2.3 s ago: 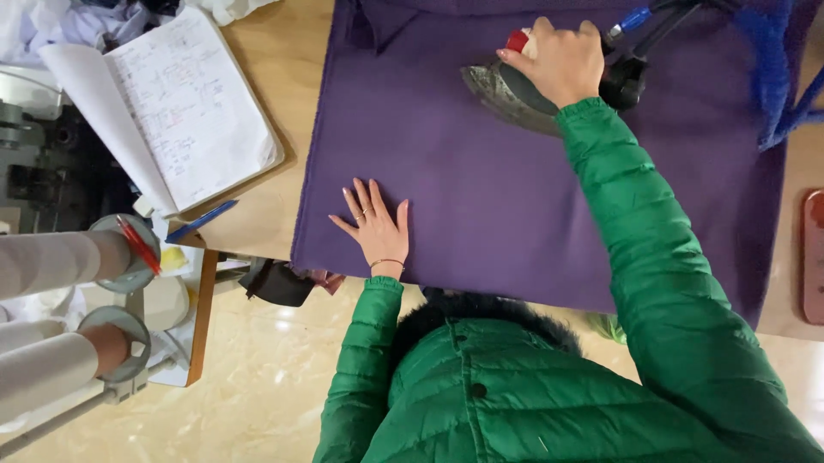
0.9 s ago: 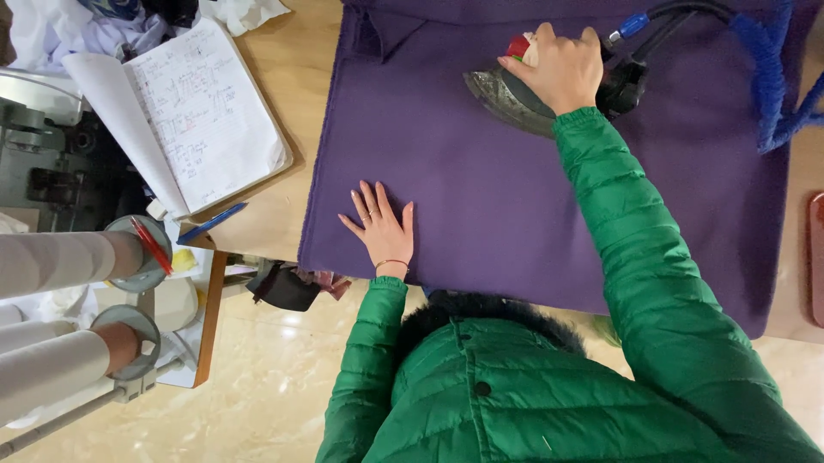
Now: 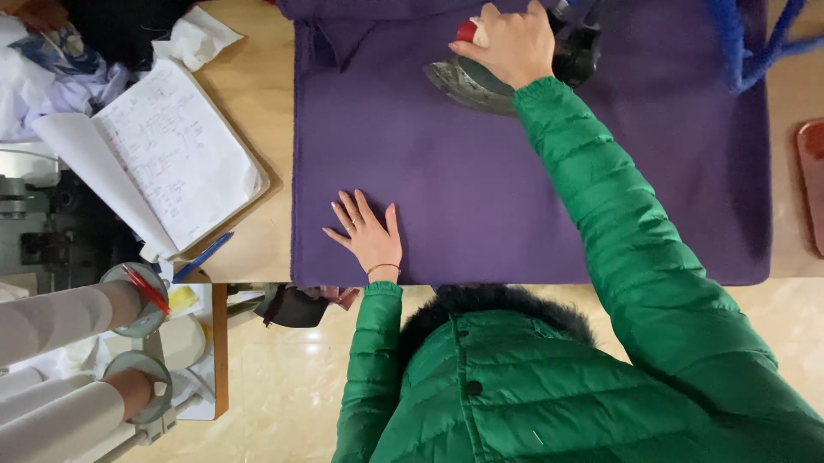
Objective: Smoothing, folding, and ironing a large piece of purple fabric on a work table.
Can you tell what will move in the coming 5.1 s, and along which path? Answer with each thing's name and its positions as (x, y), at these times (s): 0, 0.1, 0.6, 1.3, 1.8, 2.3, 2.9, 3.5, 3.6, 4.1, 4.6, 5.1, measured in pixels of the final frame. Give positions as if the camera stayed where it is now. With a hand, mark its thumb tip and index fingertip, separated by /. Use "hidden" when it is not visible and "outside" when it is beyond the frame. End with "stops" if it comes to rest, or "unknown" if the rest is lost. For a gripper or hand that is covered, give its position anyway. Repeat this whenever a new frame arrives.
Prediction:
steam iron with blue hose: (502, 71) (504, 78) (553, 223) (578, 59) (570, 46) (571, 45) (574, 91) (707, 212) (724, 209) (777, 211) outside outside
left hand: (391, 205)/(355, 192) (390, 205)/(355, 191) (397, 209)/(361, 191) (444, 207)/(413, 182) (443, 206)/(413, 182) (443, 205)/(414, 181) (443, 206)/(413, 179) (432, 271)/(407, 244) (443, 252)/(416, 225) (527, 182)/(516, 145) (516, 175)/(506, 150) (295, 118)/(261, 120)
right hand: (450, 45)/(493, 23) (450, 59)/(489, 41) (505, 243)/(540, 224) (522, 36)/(571, 20) (515, 23)/(563, 8) (513, 21)/(563, 7) (507, 89)/(551, 64) (645, 199)/(692, 179) (651, 197)/(702, 178) (735, 179)/(771, 153) outside (813, 68)/outside

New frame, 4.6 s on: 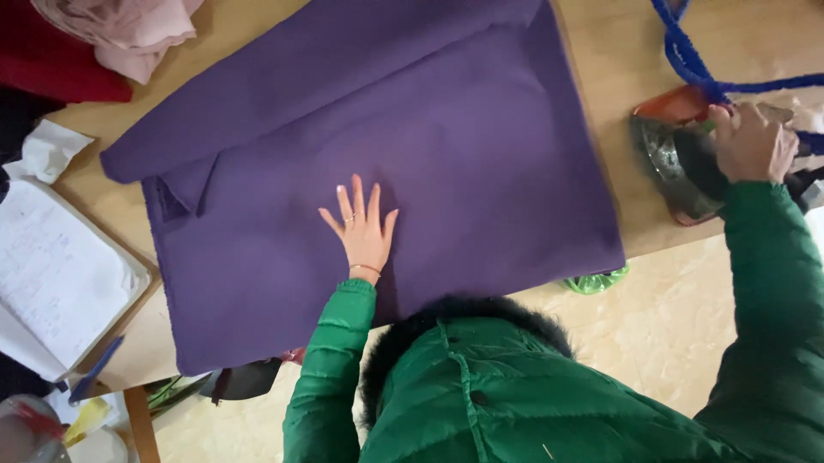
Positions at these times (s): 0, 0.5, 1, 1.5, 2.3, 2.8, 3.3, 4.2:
steam iron with blue hose: (715, 161) (639, 128) stops
large purple fabric: (380, 174) (380, 174) (357, 153) (360, 151) (354, 135) (347, 144) (383, 168) (367, 177)
left hand: (390, 210)/(375, 190) (171, 202)/(134, 212) (212, 164)/(204, 161) (276, 164)/(233, 156) (138, 186)/(140, 200) (159, 180)/(161, 188) (246, 255)/(235, 248) (271, 232)/(260, 225)
right hand: (715, 107)/(733, 122) (615, 64)/(632, 42) outside outside (446, 7)/outside outside unknown

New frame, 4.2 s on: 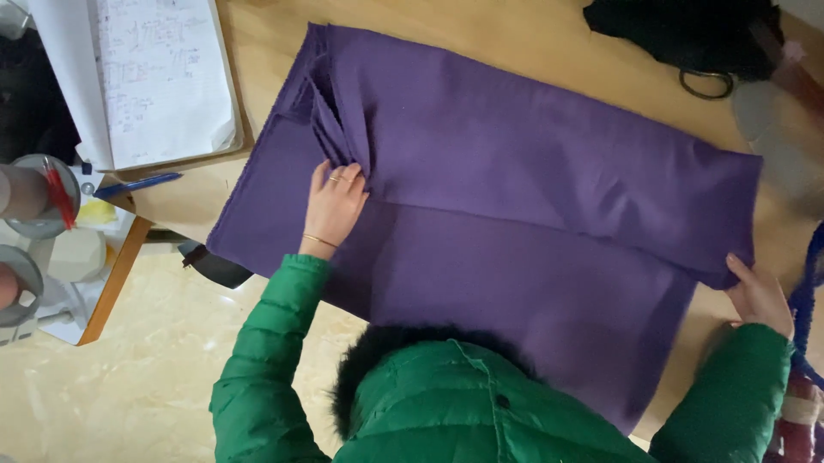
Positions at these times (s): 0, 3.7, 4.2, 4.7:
large purple fabric: (489, 219) hidden hidden (508, 182)

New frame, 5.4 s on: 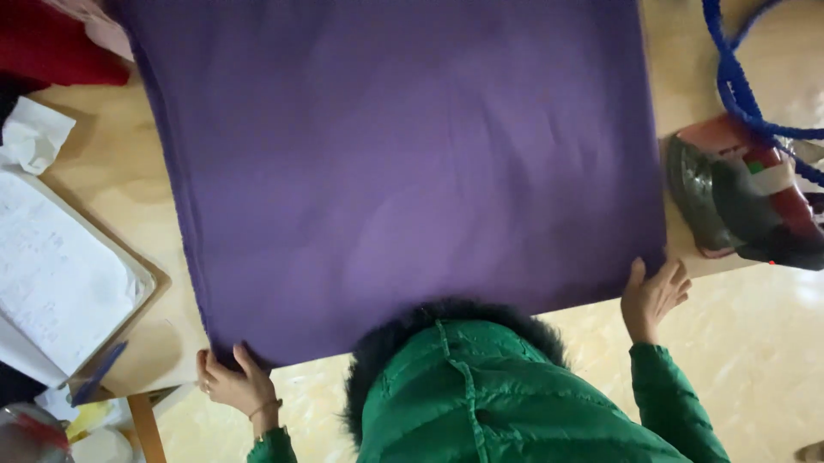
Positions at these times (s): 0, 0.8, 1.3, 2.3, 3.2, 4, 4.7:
large purple fabric: (412, 148) (416, 172) (415, 166) (415, 156) (415, 156) (415, 156) (414, 163)
left hand: (233, 341)/(208, 346) (226, 308)/(220, 315) (211, 323)/(187, 324) (319, 223)/(282, 204) (336, 236)/(298, 214) (265, 292)/(221, 299) (270, 331)/(276, 331)
right hand: (643, 256)/(672, 251) (653, 230)/(678, 216) (656, 241)/(675, 240) (520, 139)/(540, 104) (549, 189)/(567, 155) (344, 225)/(325, 191) (334, 225)/(319, 187)

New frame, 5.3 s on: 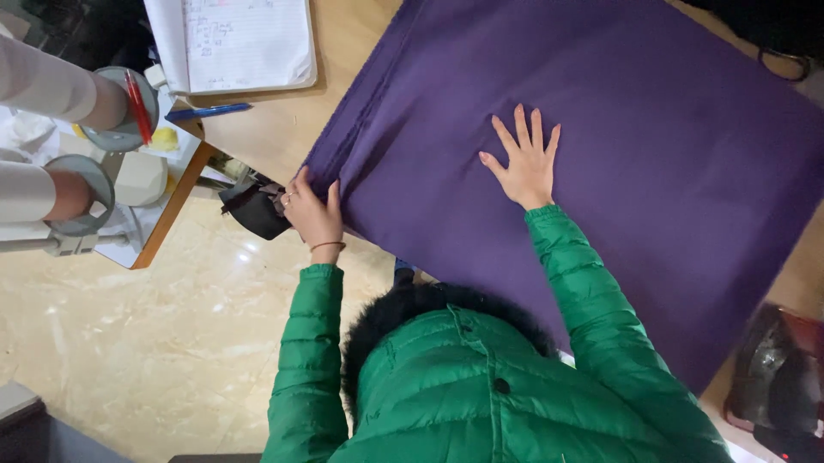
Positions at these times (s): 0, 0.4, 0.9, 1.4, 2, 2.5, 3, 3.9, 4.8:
large purple fabric: (573, 161) (573, 160) (571, 157) (573, 160) (581, 176) (576, 176) (571, 170) (564, 165) (564, 165)
left hand: (333, 184)/(307, 172) (317, 181)/(312, 181) (329, 169)/(303, 155) (351, 133)/(336, 111) (399, 70)/(381, 79) (432, 27)/(411, 18) outside outside (368, 149)/(349, 117)
right hand: (480, 152)/(494, 117) (479, 151)/(493, 115) (480, 149)/(493, 115) (481, 151)/(494, 115) (481, 152)/(494, 116) (481, 151)/(495, 113) (482, 150)/(498, 112) (485, 147)/(503, 109) (684, 287)/(719, 279)

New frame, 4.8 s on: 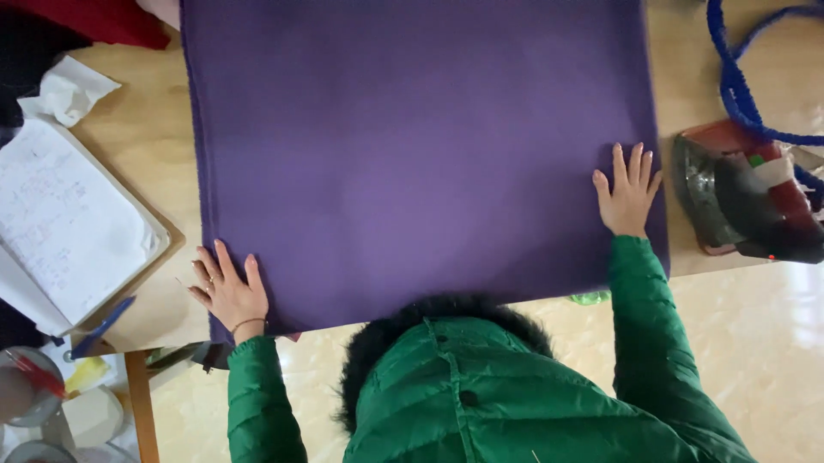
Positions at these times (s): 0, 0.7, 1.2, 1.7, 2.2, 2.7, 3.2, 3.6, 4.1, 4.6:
steam iron with blue hose: (749, 195) (753, 192) (665, 221) (603, 187) (596, 97) (593, 106) (561, 165) (565, 59) (564, 55) (553, 191)
left hand: (252, 255)/(215, 241) (436, 232)/(419, 201) (435, 225)/(418, 192) (453, 223)/(427, 190) (341, 171)/(309, 147) (336, 164)/(301, 149) (420, 167)/(400, 133) (387, 123)/(360, 94) (270, 169)/(234, 150) (417, 245)/(395, 212)
right hand: (593, 171)/(615, 144) (735, 166)/(772, 164) (644, 206)/(673, 196) (577, 167)/(610, 155) (572, 56)/(606, 54) (560, 92)/(582, 74) (528, 154)/(564, 137) (529, 13)/(567, 15) (525, 19)/(560, 24) (515, 196)/(550, 178)

